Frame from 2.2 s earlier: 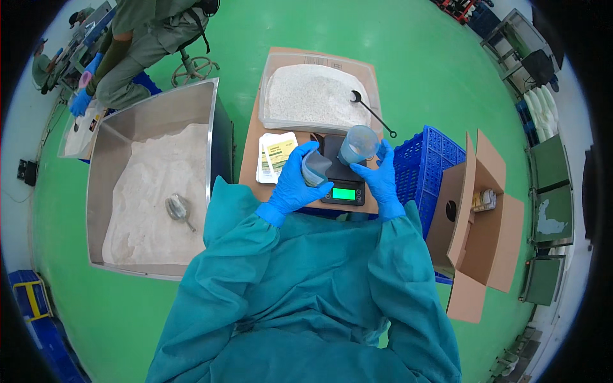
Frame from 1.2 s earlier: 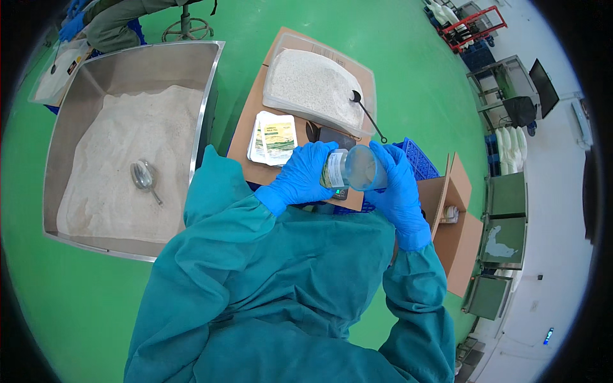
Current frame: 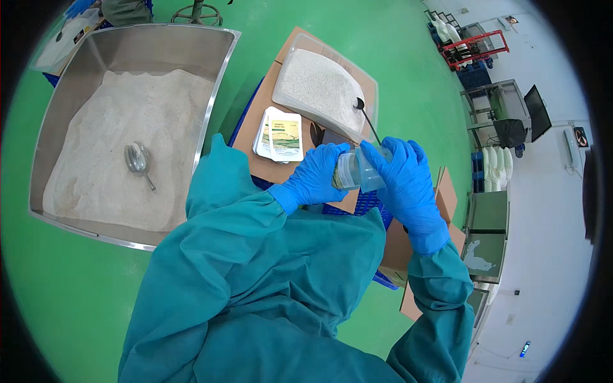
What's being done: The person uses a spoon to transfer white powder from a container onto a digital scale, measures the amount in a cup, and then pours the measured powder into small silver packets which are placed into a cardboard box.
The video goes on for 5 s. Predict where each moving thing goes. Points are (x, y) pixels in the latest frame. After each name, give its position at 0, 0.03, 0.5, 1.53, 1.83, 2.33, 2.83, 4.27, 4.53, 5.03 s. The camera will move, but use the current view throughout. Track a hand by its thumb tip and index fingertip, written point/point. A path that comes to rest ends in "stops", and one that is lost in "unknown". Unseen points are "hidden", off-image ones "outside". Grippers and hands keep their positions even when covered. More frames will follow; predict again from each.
translucent blue plastic cup: (374, 168) (373, 167) (371, 168) (358, 152) stops
silver pouch with yellow label: (344, 171) (344, 171) (341, 171) (321, 156) (332, 184) (456, 233) (427, 222) (435, 225) stops
silver pouch with yellow label: (285, 135) (285, 135) (285, 135) (285, 135) (285, 135) (285, 135) (285, 135) (285, 135) (279, 133) (312, 150)
left hand: (346, 191)/(347, 149) (346, 191)/(346, 149) (343, 189)/(345, 148) (334, 170)/(322, 125) (344, 201)/(333, 158) (314, 158)/(314, 133) (300, 169)/(306, 151) (303, 149)/(301, 136) (273, 166)/(277, 137) (304, 149)/(303, 143)
right hand: (387, 176)/(365, 145) (387, 175)/(364, 144) (383, 176)/(366, 144) (366, 172)/(402, 166) (352, 207)/(355, 196) (464, 240)/(466, 238) (429, 224)/(432, 223) (467, 213)/(465, 221) (482, 181)/(477, 193) (364, 213)/(365, 219)

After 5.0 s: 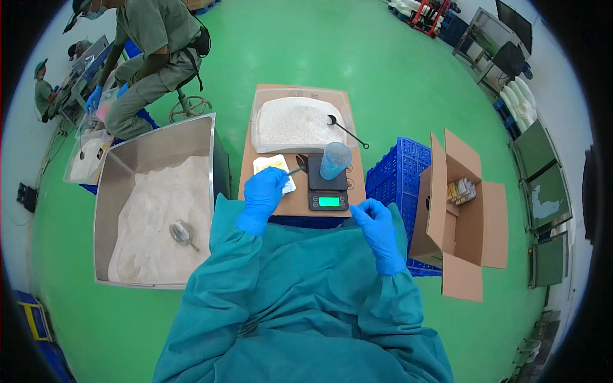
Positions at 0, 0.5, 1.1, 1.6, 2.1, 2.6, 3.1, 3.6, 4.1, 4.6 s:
silver pouch with yellow label: (290, 173) (329, 227) (336, 238) (324, 270) (338, 261) (343, 265) (327, 248) (281, 149) (279, 146) (277, 145)
black long-handled spoon: (348, 131) (348, 131) (348, 131) (348, 131) (348, 131) (348, 131) (348, 131) (348, 131) (350, 115) (342, 121)
left hand: (283, 176)/(281, 172) (318, 240)/(314, 234) (325, 250)/(320, 242) (319, 307)/(344, 253) (328, 275)/(340, 231) (327, 278)/(341, 236) (326, 265)/(336, 229) (297, 161)/(279, 129) (291, 157)/(275, 129) (290, 155)/(272, 128)
right hand: (353, 207)/(358, 212) (333, 245)/(330, 231) (348, 253)/(344, 243) (342, 272)/(340, 261) (344, 297)/(340, 269) (340, 287)/(331, 266) (342, 272)/(336, 251) (373, 148)/(380, 145) (368, 114)/(366, 114) (359, 118)/(353, 120)

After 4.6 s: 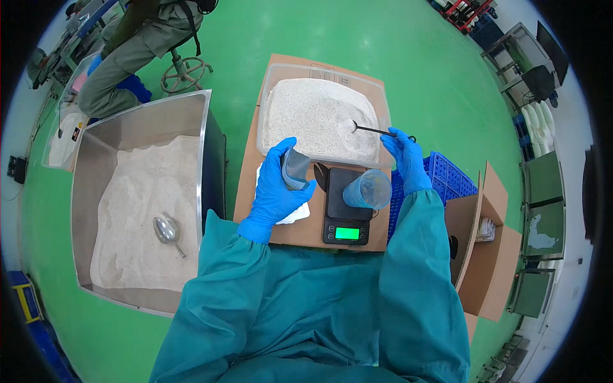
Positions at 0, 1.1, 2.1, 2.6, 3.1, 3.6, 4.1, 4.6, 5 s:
silver pouch with yellow label: (295, 169) (294, 166) (285, 164) (285, 159) stops
black long-handled spoon: (380, 132) (404, 137) (427, 202) (379, 140) (395, 135) (419, 163) (402, 222) (404, 150) (383, 145)
left hand: (311, 182)/(291, 140) (311, 182)/(292, 139) (306, 178)/(280, 138) stops
right hand: (400, 130)/(391, 130) (430, 161)/(422, 152) (447, 218)/(446, 206) (397, 139)/(390, 137) (421, 153)/(414, 147) (449, 191)/(440, 179) (416, 237)/(416, 227) (426, 153)/(421, 147) (402, 142)/(396, 140)

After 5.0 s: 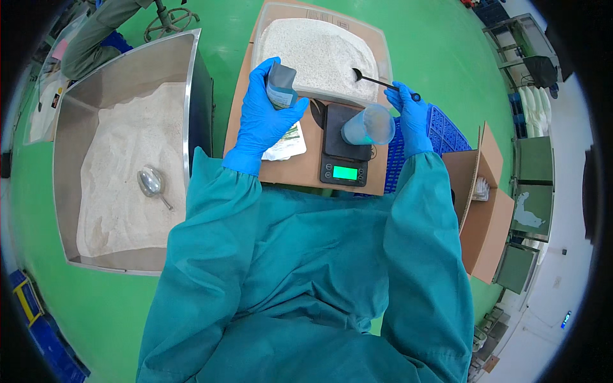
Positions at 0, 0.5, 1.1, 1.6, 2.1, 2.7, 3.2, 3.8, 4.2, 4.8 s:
black long-handled spoon: (384, 84) (406, 77) (408, 152) (411, 89) (392, 85) (424, 92) (413, 146) (420, 144) (421, 145) (423, 111)
right hand: (402, 86)/(395, 83) (433, 103)/(425, 95) (426, 176)/(426, 165) (432, 100)/(427, 95) (412, 90)/(404, 87) (449, 125)/(440, 114) (437, 167)/(432, 156) (447, 169)/(439, 158) (448, 170)/(440, 158) (451, 144)/(443, 132)

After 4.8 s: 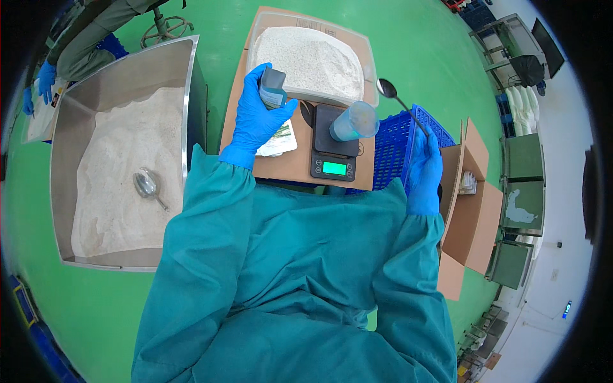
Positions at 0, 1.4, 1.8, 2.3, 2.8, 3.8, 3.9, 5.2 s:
translucent blue plastic cup: (354, 122) (364, 121) (367, 128) (361, 128) (357, 122) (348, 125) (351, 125) (353, 132)
silver pouch with yellow label: (273, 88) (311, 115) (332, 134) (337, 134) (337, 131) (338, 133) (338, 133) (339, 139)
black long-handled spoon: (406, 108) (365, 90) stops
left hand: (293, 104)/(269, 67) (322, 130)/(306, 87) (335, 153)/(332, 107) (347, 157)/(334, 108) (350, 154)/(331, 104) (348, 150)/(332, 105) (349, 152)/(333, 106) (348, 155)/(334, 113)
right hand: (434, 137)/(426, 127) (349, 133)/(377, 107) (372, 151)/(378, 99) (385, 147)/(365, 94) (386, 137)/(355, 88) (388, 137)/(344, 87) (390, 137)/(345, 88) (385, 146)/(359, 97)

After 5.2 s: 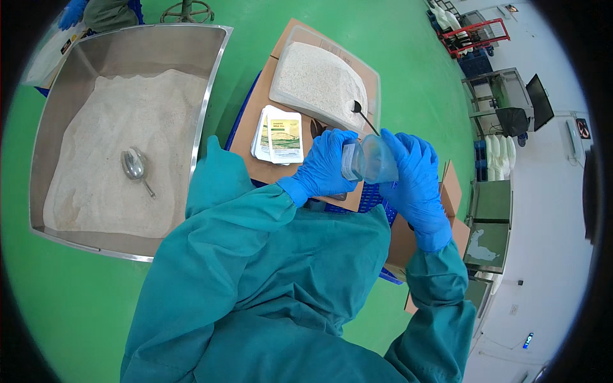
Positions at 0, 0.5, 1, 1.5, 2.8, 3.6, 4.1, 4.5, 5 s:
translucent blue plastic cup: (376, 159) (370, 150) (363, 148) stops
silver pouch with yellow label: (351, 161) (320, 119) (319, 123) (342, 247) (358, 289) (359, 292) (375, 296) (364, 292) (349, 284)
left hand: (355, 176)/(353, 138) (332, 137)/(318, 95) (336, 141)/(317, 99) (348, 261)/(335, 220) (341, 285)/(354, 279) (348, 308)/(356, 283) (358, 297)/(374, 283) (354, 305)/(368, 286) (346, 298)/(348, 282)
right hand: (392, 175)/(386, 131) (359, 158)/(390, 143) (357, 163)/(397, 153) (353, 265)/(358, 256) (368, 298)/(373, 293) (378, 311)/(377, 304) (390, 315)/(397, 303) (390, 316)/(404, 299) (394, 315)/(413, 301)

